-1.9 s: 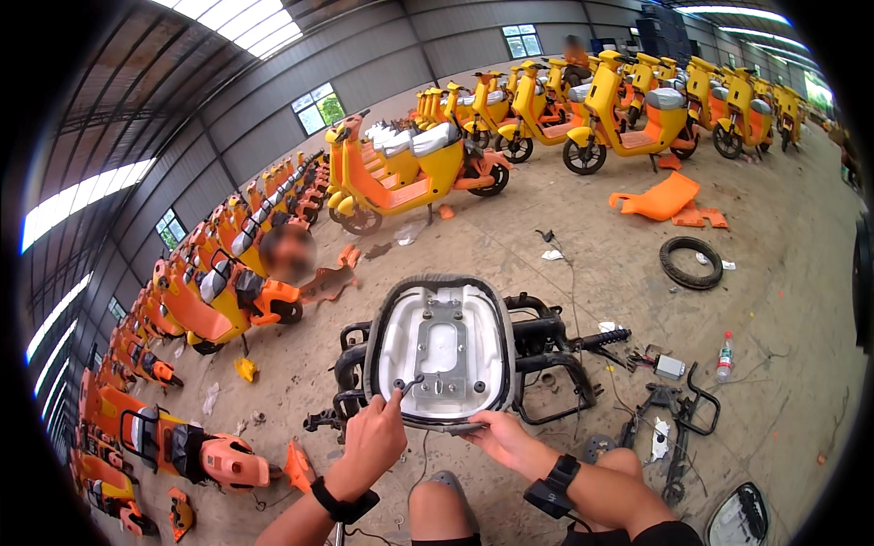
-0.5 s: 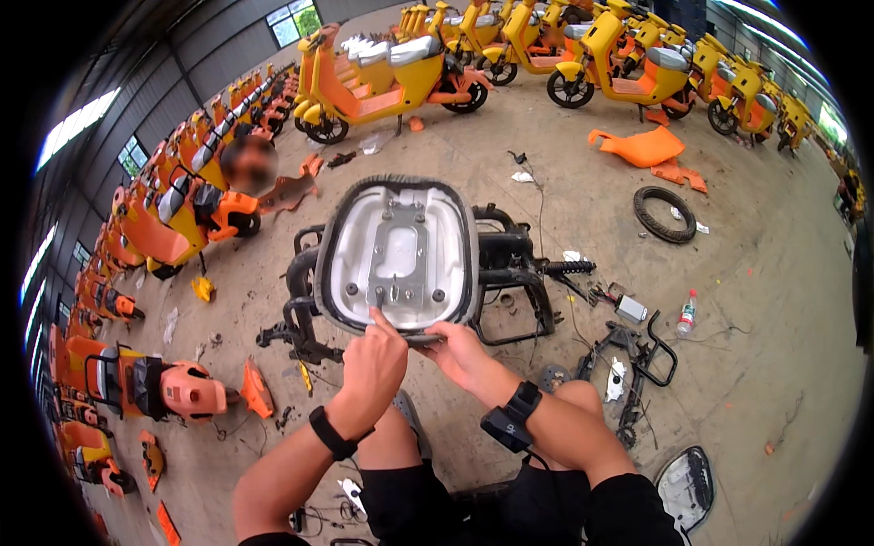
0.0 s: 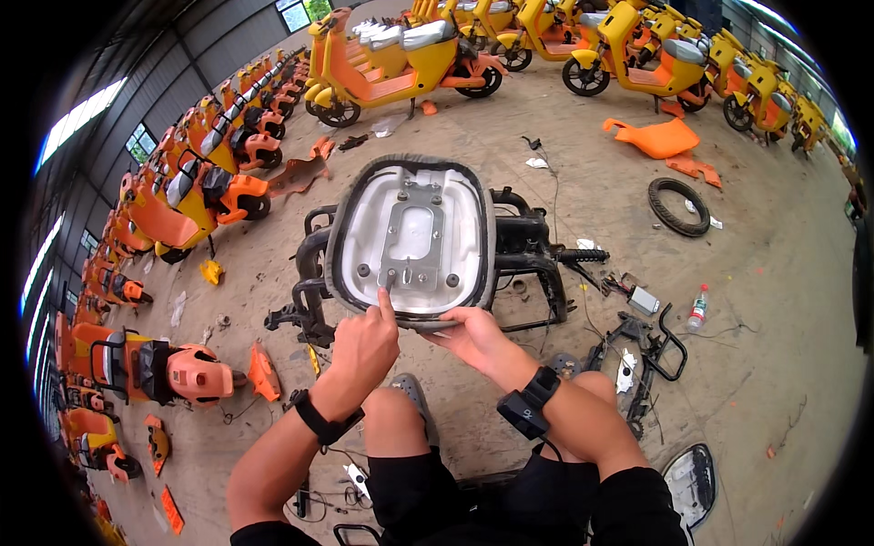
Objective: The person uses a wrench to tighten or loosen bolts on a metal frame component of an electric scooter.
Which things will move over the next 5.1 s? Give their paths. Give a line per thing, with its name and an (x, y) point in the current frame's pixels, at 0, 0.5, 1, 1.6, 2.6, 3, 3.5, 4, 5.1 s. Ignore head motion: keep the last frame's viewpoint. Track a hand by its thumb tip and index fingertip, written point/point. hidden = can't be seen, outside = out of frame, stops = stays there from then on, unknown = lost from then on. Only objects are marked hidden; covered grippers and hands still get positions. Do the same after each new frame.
left hand: (380, 329)/(379, 289) (364, 320)/(371, 290) (379, 313)/(375, 291) (383, 307)/(378, 291) (381, 316)/(379, 289) stops
right hand: (444, 316)/(427, 303) (442, 319)/(429, 307) (447, 316)/(434, 311) (479, 301)/(507, 269) (411, 276)/(421, 263) (413, 273)/(419, 268) (411, 302)/(426, 258) (435, 330)/(431, 276) (439, 329)/(429, 272)

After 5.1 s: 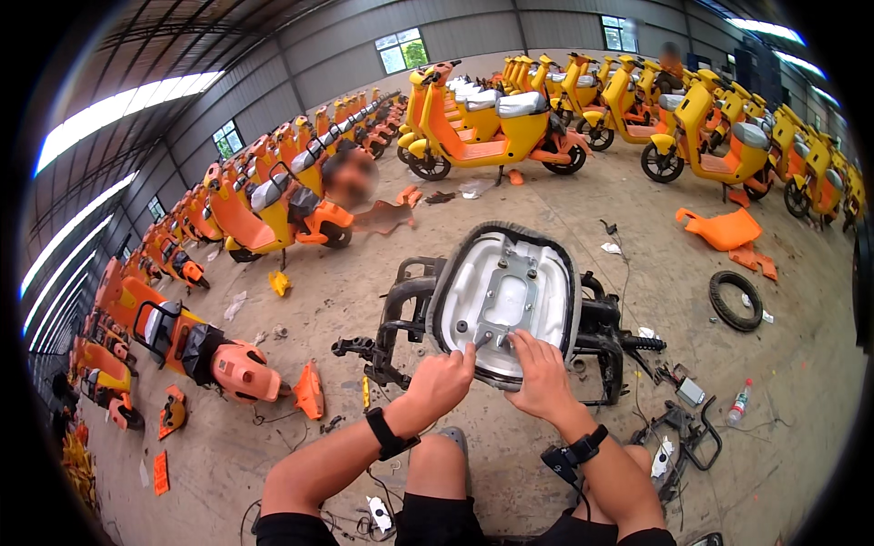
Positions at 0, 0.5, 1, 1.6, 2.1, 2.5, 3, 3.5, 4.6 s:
dark metal socket wrench: (481, 341) (480, 344) (481, 341) (476, 342) (475, 341) (474, 340) (472, 337) (469, 331) (487, 446)
left hand: (466, 367)/(468, 347) (467, 366)/(466, 347) (465, 366)/(466, 346) (458, 368)/(463, 344) (459, 364)/(461, 347) (457, 366)/(458, 349) (466, 354)/(452, 347) (454, 346)/(451, 337) (491, 442)/(490, 448)
right hand: (511, 389)/(516, 337) (543, 355)/(567, 319) (542, 365)/(534, 367) (503, 374)/(483, 375) (496, 377)/(490, 382) (495, 375)/(491, 381) (495, 375)/(495, 381) (491, 375)/(499, 386) (513, 396)/(489, 410)

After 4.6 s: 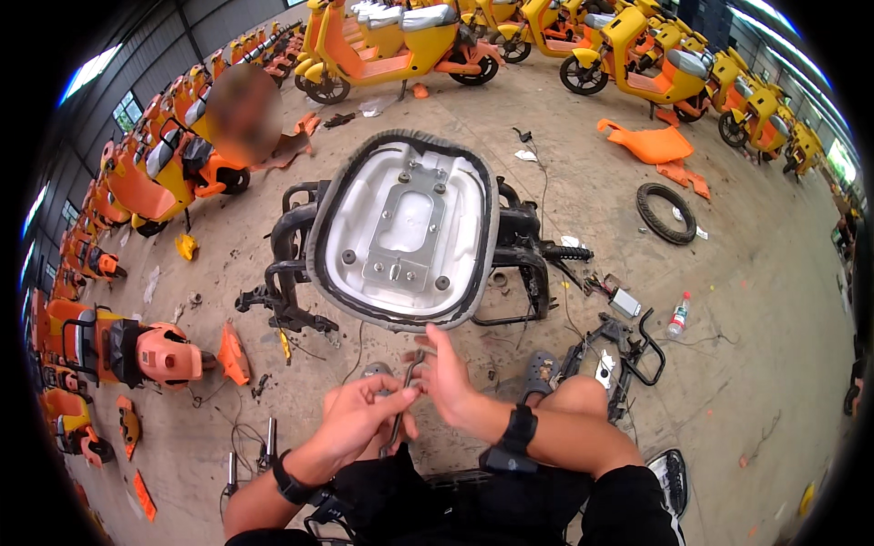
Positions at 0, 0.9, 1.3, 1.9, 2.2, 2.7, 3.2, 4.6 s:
grey scooter seat with white underside and metal bracket: (407, 228) (407, 228) (407, 229) (408, 227) (410, 224) (414, 252) (406, 246) (404, 247)
dark metal socket wrench: (403, 399) (540, 270) (508, 288) (504, 306) (496, 318) (464, 351) (458, 355) (548, 284)
left hand: (406, 393)/(407, 399) (467, 337)/(476, 336) (437, 322)/(446, 321) (433, 327)/(431, 337) (400, 334)/(394, 340) (324, 323)/(340, 309) (347, 339)/(342, 317) (403, 332)/(413, 321)
right hand: (426, 331)/(402, 349) (551, 246)/(534, 241) (507, 263)/(502, 271) (485, 280)/(498, 280) (471, 294)/(470, 289) (432, 329)/(429, 330) (416, 338)/(418, 345) (528, 257)/(526, 264)

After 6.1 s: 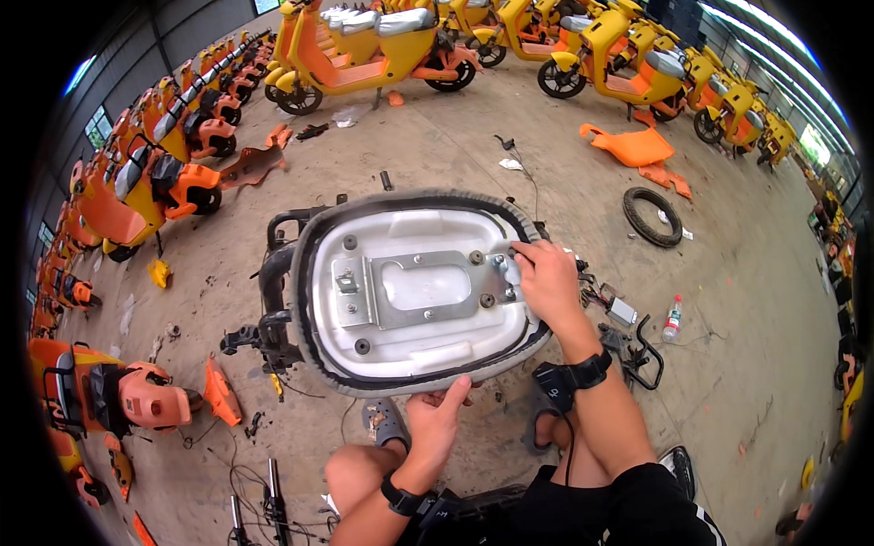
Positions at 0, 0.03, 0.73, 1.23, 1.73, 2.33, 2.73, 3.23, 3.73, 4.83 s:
right hand: (519, 259)/(514, 246) (518, 260)/(513, 247) (504, 264)/(505, 258) (502, 266)/(503, 259) (499, 264)/(506, 259) (501, 266)/(505, 260) (499, 265)/(504, 261) (500, 262)/(506, 261) (501, 264)/(505, 262) (506, 266)/(503, 258)

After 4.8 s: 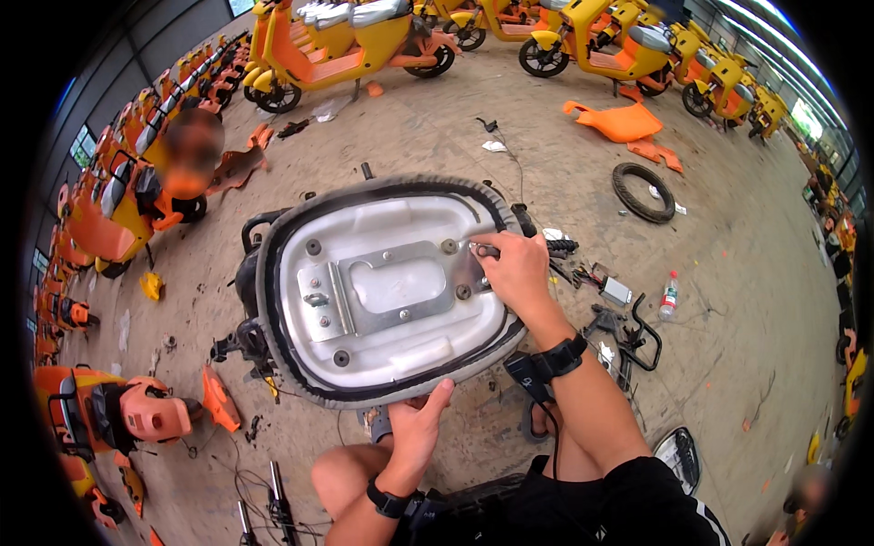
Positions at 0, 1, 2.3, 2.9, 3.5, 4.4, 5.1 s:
dark metal socket wrench: (489, 253) (499, 238) (464, 287) (483, 245) (490, 255) (480, 287) (486, 265)
right hand: (482, 254)/(479, 245) (498, 243)/(496, 220) (466, 250)/(477, 233) (500, 246)/(492, 237) (491, 262)/(487, 247) (470, 255)/(495, 216) (491, 237)/(503, 212)

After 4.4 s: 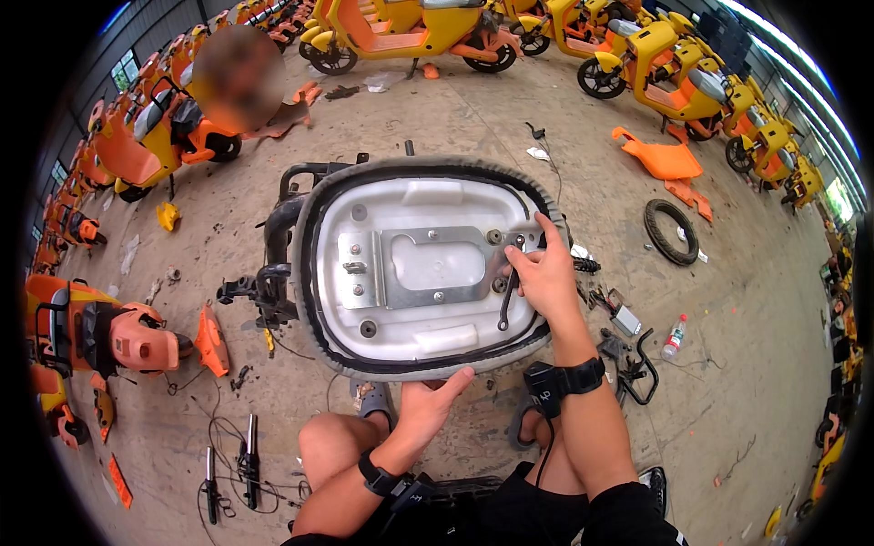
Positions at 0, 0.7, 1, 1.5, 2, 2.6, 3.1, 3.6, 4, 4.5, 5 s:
dark metal socket wrench: (511, 284) (522, 264) (586, 214) (529, 246) (526, 262) (523, 247) (533, 258) (545, 256) (540, 266) (528, 274) (500, 291)
right hand: (509, 250)/(538, 219) (535, 238)/(548, 217) (577, 229)/(575, 210) (546, 262)/(538, 243) (527, 275)/(528, 257) (521, 258)/(523, 238) (549, 271)/(544, 252) (551, 273)/(548, 254) (549, 280)/(546, 259) (536, 296)/(536, 272) (490, 289)/(506, 256)

